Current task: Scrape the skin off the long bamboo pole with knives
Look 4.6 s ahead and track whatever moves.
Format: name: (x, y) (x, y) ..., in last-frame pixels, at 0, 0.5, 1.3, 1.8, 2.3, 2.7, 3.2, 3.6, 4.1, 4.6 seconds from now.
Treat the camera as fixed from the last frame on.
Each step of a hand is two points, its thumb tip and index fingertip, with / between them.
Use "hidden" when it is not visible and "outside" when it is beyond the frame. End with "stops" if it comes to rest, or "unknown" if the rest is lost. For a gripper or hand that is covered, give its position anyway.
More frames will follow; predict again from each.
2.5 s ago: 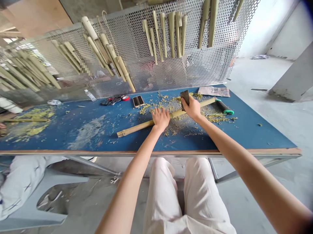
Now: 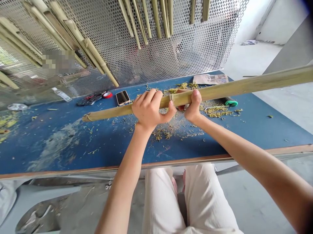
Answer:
long bamboo pole: (174, 100) (176, 99) (182, 90) (193, 81) (192, 85) (194, 86) (190, 89) (191, 92) (186, 95) (174, 90)
left hand: (172, 100)/(162, 101) (175, 105)/(164, 101) (181, 101)/(170, 92) (152, 101)/(151, 99) (156, 104)/(152, 107) (155, 104)/(151, 107) (133, 102)/(116, 86) (127, 88)/(147, 87) (127, 104)/(136, 95) (116, 103)/(123, 94)
right hand: (169, 99)/(167, 94) (197, 88)/(174, 97) (197, 65)/(183, 81) (219, 58)/(205, 79) (214, 58)/(208, 70) (245, 49)/(230, 66) (262, 67)/(246, 82) (262, 68)/(240, 85) (245, 80)/(236, 79) (241, 73)/(218, 67)

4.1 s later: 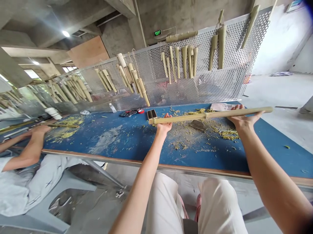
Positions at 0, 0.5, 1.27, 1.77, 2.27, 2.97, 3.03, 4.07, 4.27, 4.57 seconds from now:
long bamboo pole: (204, 116) (195, 112) (193, 115) (186, 111) (157, 106) (153, 117) (153, 116) (161, 126) (163, 128) (164, 128)
knife with green and black handle: (242, 126) (242, 126) (242, 126) (242, 126) (239, 116) (235, 104) (236, 101) (217, 103) (213, 103) (213, 106)
left hand: (158, 118)/(165, 112) (150, 116)/(156, 110) (146, 122)/(153, 114) (159, 109)/(163, 108) (145, 109)/(149, 106) (149, 109)/(152, 107) (150, 109)/(153, 107) (180, 120)/(170, 123) (178, 122)/(171, 124) (174, 123)/(170, 122)
right hand: (261, 109)/(251, 108) (256, 104)/(233, 98) (250, 111)/(231, 103) (221, 101)/(217, 104) (234, 95)/(225, 98) (230, 104)/(230, 105) (229, 103)/(230, 104) (213, 103)/(213, 107) (209, 106)/(211, 109) (210, 108)/(213, 111)

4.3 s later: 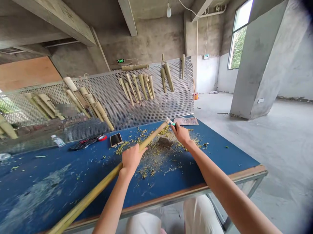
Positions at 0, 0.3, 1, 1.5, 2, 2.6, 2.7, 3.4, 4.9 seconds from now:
knife with green and black handle: (173, 124) (174, 126) (169, 129) (168, 131) (168, 130) (167, 130) (166, 131) (166, 131) (169, 133)
right hand: (171, 126)/(174, 128) (173, 128)/(176, 129) (167, 130)/(171, 132) (165, 131)/(169, 132) (165, 131)/(168, 132) (164, 131)/(169, 131) (164, 131)/(168, 131) (164, 131)/(169, 132) (166, 132)/(171, 133)

